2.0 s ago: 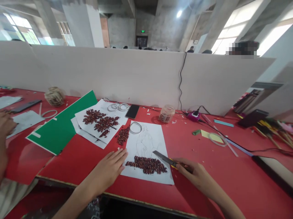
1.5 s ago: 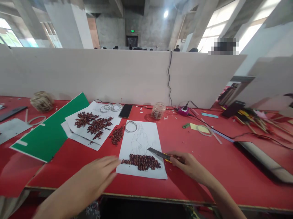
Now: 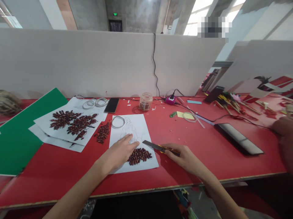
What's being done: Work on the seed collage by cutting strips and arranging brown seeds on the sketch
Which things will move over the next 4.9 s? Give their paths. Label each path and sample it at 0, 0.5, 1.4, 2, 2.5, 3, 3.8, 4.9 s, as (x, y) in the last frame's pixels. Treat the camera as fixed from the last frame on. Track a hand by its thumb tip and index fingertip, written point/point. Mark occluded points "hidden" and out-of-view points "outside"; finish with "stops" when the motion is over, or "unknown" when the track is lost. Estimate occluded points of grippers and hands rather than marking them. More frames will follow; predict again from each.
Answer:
yellow utility knife: (162, 148) (161, 149) (161, 139) (153, 134) (158, 135) (169, 146) (166, 143) (161, 144)
left hand: (129, 150)/(140, 147) (129, 151)/(141, 151) (135, 143)/(140, 144) (136, 141)/(139, 144) (140, 142)/(141, 143) stops
right hand: (165, 150)/(159, 148) (164, 149)/(158, 149) (162, 142)/(162, 142) (155, 138)/(160, 133) (161, 136)/(167, 139) (169, 148)/(169, 151) (168, 146)/(165, 140) (166, 143)/(159, 143)

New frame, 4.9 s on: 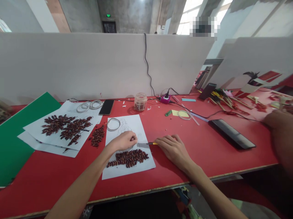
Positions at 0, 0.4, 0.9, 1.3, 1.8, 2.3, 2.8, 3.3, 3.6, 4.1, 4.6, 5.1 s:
left hand: (135, 142)/(134, 145) (135, 142)/(134, 145) (136, 141)/(135, 145) (136, 140)/(135, 145) (136, 140)/(135, 144) (135, 141)/(135, 145) (130, 134)/(129, 137) unknown

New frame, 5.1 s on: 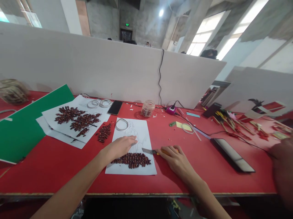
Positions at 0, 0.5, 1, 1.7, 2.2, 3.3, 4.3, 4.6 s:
yellow utility knife: (159, 153) (163, 143) (162, 137) stops
thin white tape roll: (122, 124) (122, 124) (125, 124) (126, 128) (125, 129) (124, 127) stops
left hand: (130, 144)/(139, 144) (129, 142)/(136, 142) (124, 129)/(125, 130) (129, 131)/(131, 133) (129, 132)/(131, 131) (129, 133)/(129, 133) (124, 130)/(125, 133) (125, 132)/(125, 133)
right hand: (165, 154)/(157, 151) (168, 145)/(161, 142) (146, 133)/(143, 127) (133, 132)/(132, 132) (137, 129)/(138, 125) (132, 134)/(131, 133) (148, 125)/(145, 124) (143, 127)/(140, 125)

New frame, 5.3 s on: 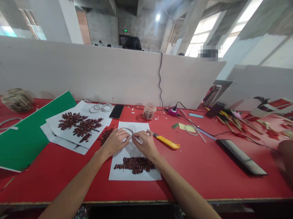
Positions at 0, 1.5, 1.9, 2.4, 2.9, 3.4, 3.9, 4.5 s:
thin white tape roll: (126, 133) (116, 125) stops
narrow strip of tape: hidden (135, 136) (138, 139) (133, 150) stops
left hand: (130, 138)/(129, 139) (128, 133)/(126, 136) (127, 135)/(126, 138) (124, 145)/(120, 151) (126, 146)/(121, 151) (126, 148)/(118, 150) stops
right hand: (134, 138)/(132, 138) (141, 135)/(140, 132) (148, 138)/(148, 137) (143, 146)/(145, 148) (145, 146)/(145, 149) (145, 145)/(148, 149) stops

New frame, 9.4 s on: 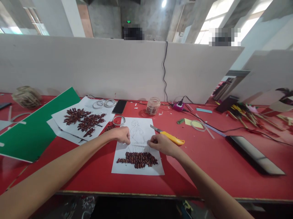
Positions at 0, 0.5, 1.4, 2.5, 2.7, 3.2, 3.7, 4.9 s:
left hand: (126, 144)/(127, 145) (126, 144)/(127, 144) (128, 147)/(127, 141) (146, 146)/(134, 141) (146, 146)/(134, 141) (145, 146)/(134, 142) (150, 145)/(143, 142) (149, 146)/(145, 142)
right hand: (150, 144)/(152, 147) (150, 144)/(152, 146) (151, 143)/(156, 146) (152, 143)/(157, 147) (152, 143)/(156, 146) (153, 142)/(155, 145) (156, 143)/(157, 146) (155, 142)/(155, 144)

